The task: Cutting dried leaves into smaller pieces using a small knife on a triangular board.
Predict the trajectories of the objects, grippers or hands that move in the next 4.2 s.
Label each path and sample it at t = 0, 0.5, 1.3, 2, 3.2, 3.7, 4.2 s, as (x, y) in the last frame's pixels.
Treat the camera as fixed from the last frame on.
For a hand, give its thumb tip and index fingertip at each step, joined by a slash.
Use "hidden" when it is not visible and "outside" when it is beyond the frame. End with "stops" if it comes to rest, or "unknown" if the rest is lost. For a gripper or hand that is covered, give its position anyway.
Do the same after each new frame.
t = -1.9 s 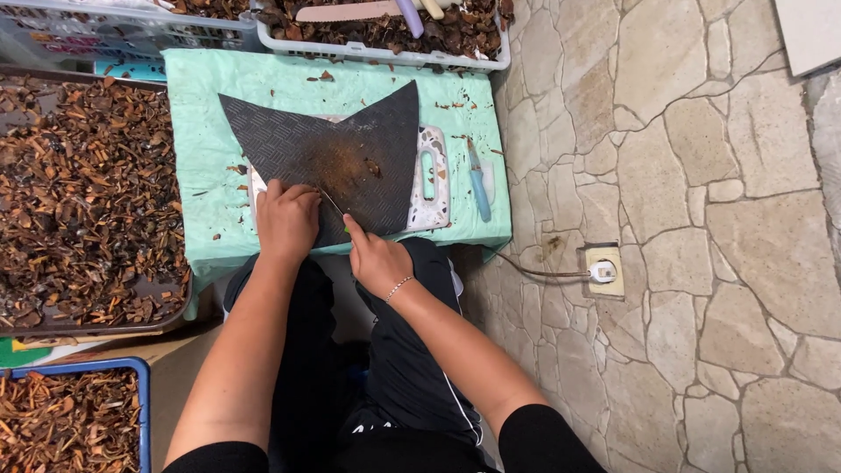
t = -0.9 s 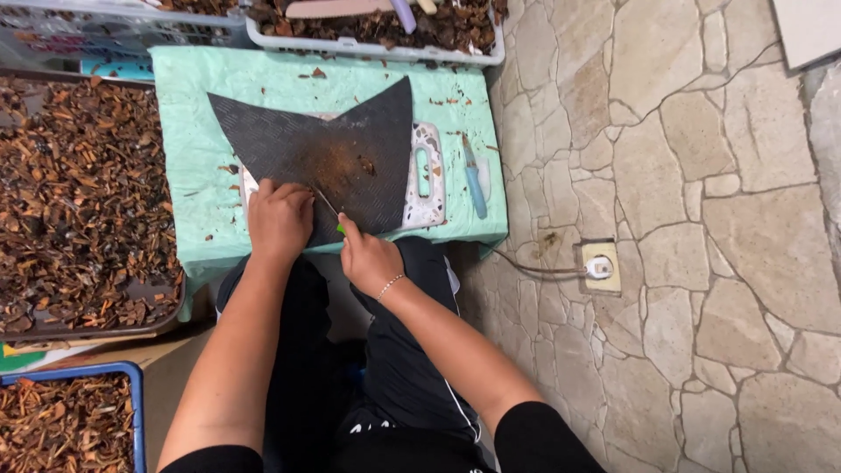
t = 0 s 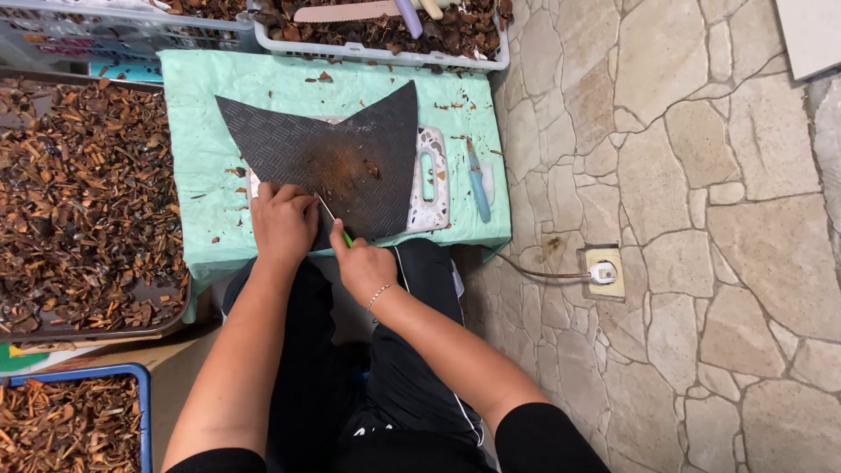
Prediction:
small green-handled knife: (336, 223) (337, 217) (341, 220) (365, 196) stops
left hand: (314, 198)/(314, 203) (314, 200)/(312, 202) (313, 203)/(306, 198) (314, 203)/(310, 204) (163, 298)/(162, 295) unknown
right hand: (349, 254)/(338, 224) (349, 249)/(340, 220) (357, 247)/(345, 219) (378, 225)/(377, 193) (386, 217)/(390, 194) (388, 220)/(391, 196) (396, 220)/(402, 197)

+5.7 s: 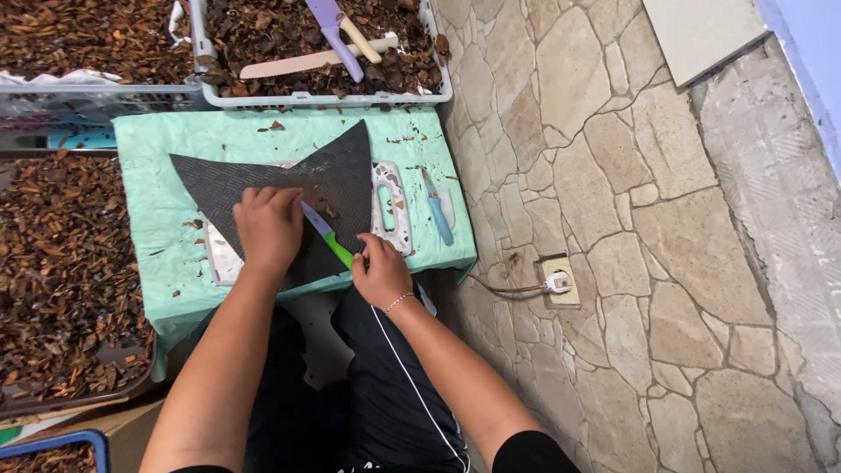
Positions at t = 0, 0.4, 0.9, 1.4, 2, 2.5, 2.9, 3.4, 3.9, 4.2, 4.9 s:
small green-handled knife: (328, 236) (328, 236) (327, 235) (320, 246) (298, 261) stops
left hand: (297, 201)/(298, 200) (274, 249)/(273, 245) (269, 251)/(267, 245) (276, 248)/(276, 242) stops
right hand: (360, 258)/(360, 240) (356, 262)/(354, 244) (344, 270)/(340, 245) (331, 278)/(320, 241) (315, 285)/(306, 257) (312, 286)/(302, 259) (308, 292)/(300, 261) stops

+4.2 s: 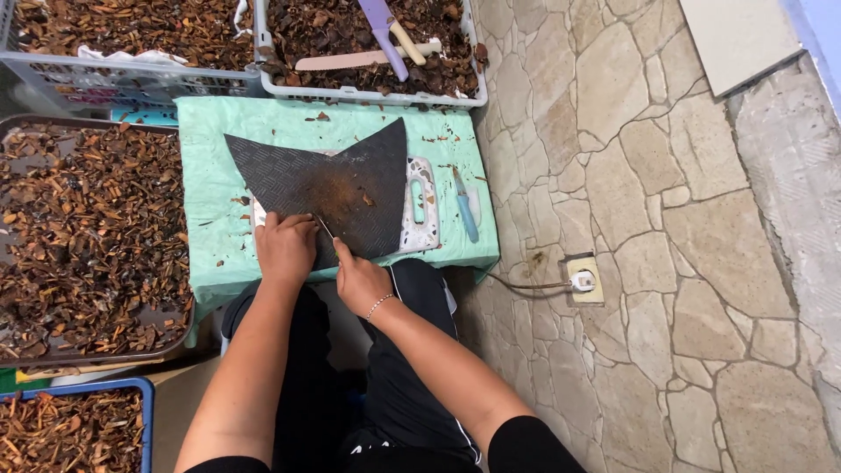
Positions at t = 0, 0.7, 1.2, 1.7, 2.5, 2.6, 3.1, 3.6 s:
small green-handled knife: (334, 239) (331, 238) (332, 241) (332, 241) (329, 242) (328, 239) (336, 233) (353, 230)
right hand: (343, 265)/(336, 240) (340, 267)/(332, 239) (342, 265)/(335, 240) (340, 265)/(334, 240) (341, 271)/(328, 241) (341, 269)/(326, 238) (346, 261)/(336, 231) (360, 254)/(353, 228)

